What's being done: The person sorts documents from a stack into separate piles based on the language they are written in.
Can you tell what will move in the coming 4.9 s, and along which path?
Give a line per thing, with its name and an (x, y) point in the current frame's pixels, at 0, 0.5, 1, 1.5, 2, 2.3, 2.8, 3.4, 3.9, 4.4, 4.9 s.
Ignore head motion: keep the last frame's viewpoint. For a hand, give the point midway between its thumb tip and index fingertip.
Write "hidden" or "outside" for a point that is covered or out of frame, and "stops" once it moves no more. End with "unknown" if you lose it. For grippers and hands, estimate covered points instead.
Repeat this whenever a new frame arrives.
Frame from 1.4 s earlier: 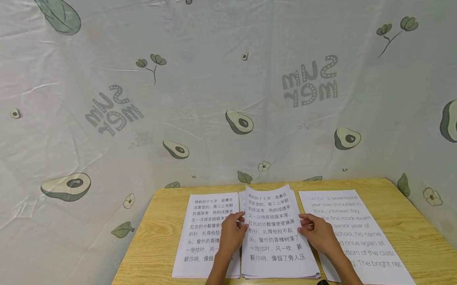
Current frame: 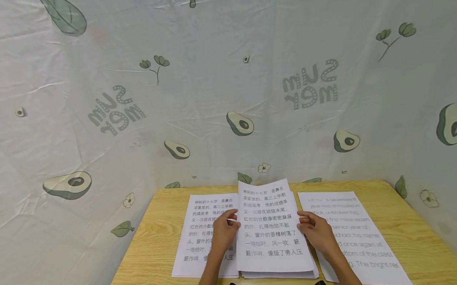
sheet with Chinese text: (269, 224) (258, 226) (239, 227) (227, 227) (218, 230) (213, 230) (209, 230) stops
left hand: (243, 217) (232, 219) (217, 219) (205, 220) (196, 222) (190, 222) (186, 223) (184, 223) (194, 219) (216, 219) (237, 218)
right hand: (302, 219) (290, 221) (272, 223) (259, 223) (249, 225) (244, 225) (239, 225) (238, 225) (244, 225) (267, 222) (296, 221)

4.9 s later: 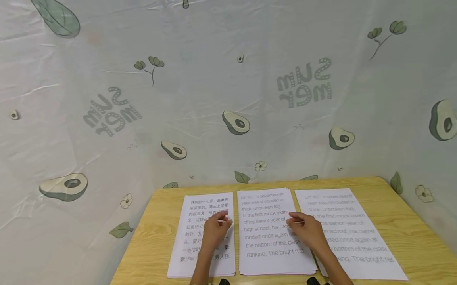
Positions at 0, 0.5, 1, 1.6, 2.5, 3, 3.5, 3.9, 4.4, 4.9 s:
sheet with English text: (270, 229) (270, 229) (270, 229) (270, 229) (270, 227) (270, 226) (269, 223) (268, 221) (273, 220) (287, 224)
left hand: (234, 217) (244, 214) (245, 215) (245, 216) (248, 215) (244, 215) (243, 214) (242, 214) (245, 213) (260, 214)
right hand: (293, 218) (305, 218) (302, 222) (300, 223) (299, 222) (302, 222) (303, 220) (303, 219) (306, 217) (322, 220)

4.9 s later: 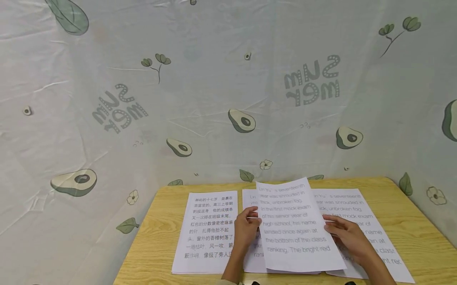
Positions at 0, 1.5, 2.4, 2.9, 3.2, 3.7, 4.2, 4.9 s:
sheet with English text: (292, 224) (336, 227) (350, 229) stops
left hand: (264, 213) (304, 214) (318, 214) (319, 213) (307, 210) (281, 211) (263, 213) (247, 214)
right hand: (327, 220) (374, 226) (388, 227) (391, 228) (382, 225) (343, 218) (316, 218) (307, 219)

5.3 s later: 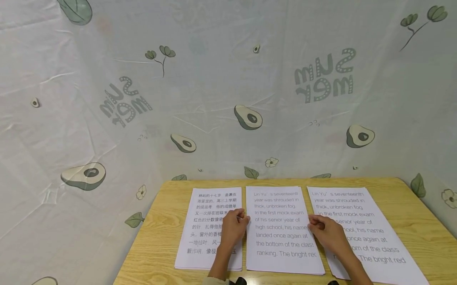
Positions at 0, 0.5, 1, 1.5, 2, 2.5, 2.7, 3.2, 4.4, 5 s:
sheet with English text: (279, 227) (280, 227) (280, 228) (280, 228) (281, 227) (280, 224) (280, 222) (279, 220) (288, 222) (319, 225)
left hand: (251, 213) (254, 216) (255, 216) (256, 215) (258, 214) (254, 213) (253, 212) (252, 211) (259, 211) (288, 212)
right hand: (313, 220) (312, 220) (312, 220) (312, 220) (310, 219) (312, 217) (313, 216) (313, 215) (322, 216) (354, 218)

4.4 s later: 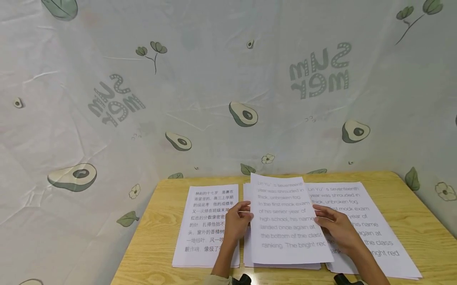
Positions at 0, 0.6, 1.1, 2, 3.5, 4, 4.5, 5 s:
sheet with English text: (285, 219) (315, 220) (337, 224) (354, 224) stops
left hand: (256, 208) (285, 208) (306, 210) (322, 213) (268, 209) (251, 210) (250, 211) (252, 214)
right hand: (318, 212) (350, 213) unknown

